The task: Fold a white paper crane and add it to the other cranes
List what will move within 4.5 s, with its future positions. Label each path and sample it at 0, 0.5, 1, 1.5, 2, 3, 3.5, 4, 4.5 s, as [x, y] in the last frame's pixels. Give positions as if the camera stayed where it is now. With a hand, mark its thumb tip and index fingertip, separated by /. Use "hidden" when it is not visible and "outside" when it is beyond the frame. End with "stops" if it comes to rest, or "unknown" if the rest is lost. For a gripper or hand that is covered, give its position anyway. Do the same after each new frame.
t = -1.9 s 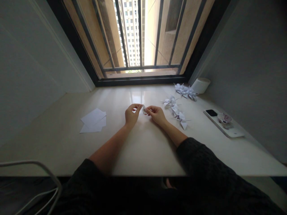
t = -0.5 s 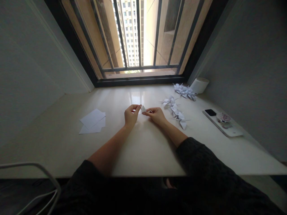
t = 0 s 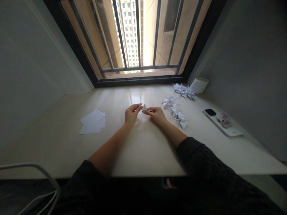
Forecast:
left hand: [142, 107]/[142, 105] [141, 107]/[142, 107] [139, 106]/[140, 105] [140, 106]/[140, 106] [139, 106]/[140, 106] [138, 105]/[139, 105] [143, 108]/[144, 110] [143, 109]/[144, 111] [142, 108]/[143, 108]
right hand: [143, 112]/[144, 112] [143, 112]/[144, 113] [143, 110]/[144, 112] [144, 111]/[144, 112] [143, 110]/[144, 113] [145, 108]/[145, 108] [147, 106]/[147, 107] [149, 105]/[147, 106] [149, 106]/[148, 108]

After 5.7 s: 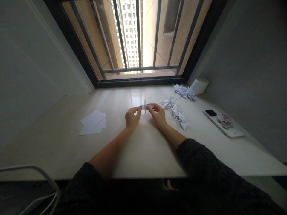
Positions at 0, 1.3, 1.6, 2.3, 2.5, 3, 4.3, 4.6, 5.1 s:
left hand: [141, 107]/[143, 109] [145, 107]/[145, 115] [143, 106]/[145, 114] [142, 106]/[143, 115] [143, 107]/[144, 114] [143, 107]/[145, 109] [147, 110]/[146, 110] [149, 114]/[147, 106] [147, 114]/[146, 110]
right hand: [148, 107]/[147, 106] [148, 106]/[148, 114] [150, 105]/[149, 113] [152, 105]/[149, 112] [150, 105]/[149, 112] [148, 106]/[148, 114] [150, 104]/[149, 112] [149, 105]/[149, 112] [148, 106]/[149, 114]

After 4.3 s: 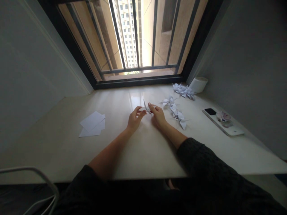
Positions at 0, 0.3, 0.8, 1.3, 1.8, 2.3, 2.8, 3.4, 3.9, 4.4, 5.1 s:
left hand: [146, 111]/[146, 110] [148, 114]/[146, 106] [146, 114]/[145, 110] [145, 113]/[143, 108] [146, 114]/[146, 108] [147, 115]/[146, 109] [147, 115]/[147, 110] [144, 113]/[146, 109] [142, 111]/[143, 108] [140, 110]/[141, 106] [140, 112]/[142, 106]
right hand: [149, 104]/[149, 112] [148, 105]/[148, 112] [147, 106]/[148, 114] [147, 111]/[144, 104] [147, 111]/[144, 106] [148, 109]/[145, 106] [151, 108]/[147, 109] [149, 110]/[151, 114] [146, 111]/[146, 113] [144, 109]/[143, 116] [143, 110]/[142, 117]

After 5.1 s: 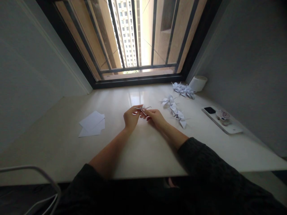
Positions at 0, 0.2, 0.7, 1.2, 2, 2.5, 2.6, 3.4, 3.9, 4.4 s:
white paper crane: [143, 109] [143, 109] [143, 109] [143, 110] [142, 109] [142, 108] [142, 108] [169, 99] [166, 105] [163, 106]
left hand: [140, 111]/[142, 106] [141, 112]/[142, 106] [141, 112]/[141, 106] [141, 113]/[142, 106] [141, 110]/[140, 105] [141, 110]/[139, 104] [141, 110]/[140, 104] [146, 113]/[146, 112] stops
right hand: [143, 110]/[142, 116] [142, 112]/[142, 116] [141, 114]/[144, 119] [141, 115]/[142, 117] [143, 114]/[141, 113] [149, 107]/[149, 104] [149, 107]/[148, 105] [175, 98]/[175, 98] [170, 104]/[170, 103] [175, 99]/[174, 99]

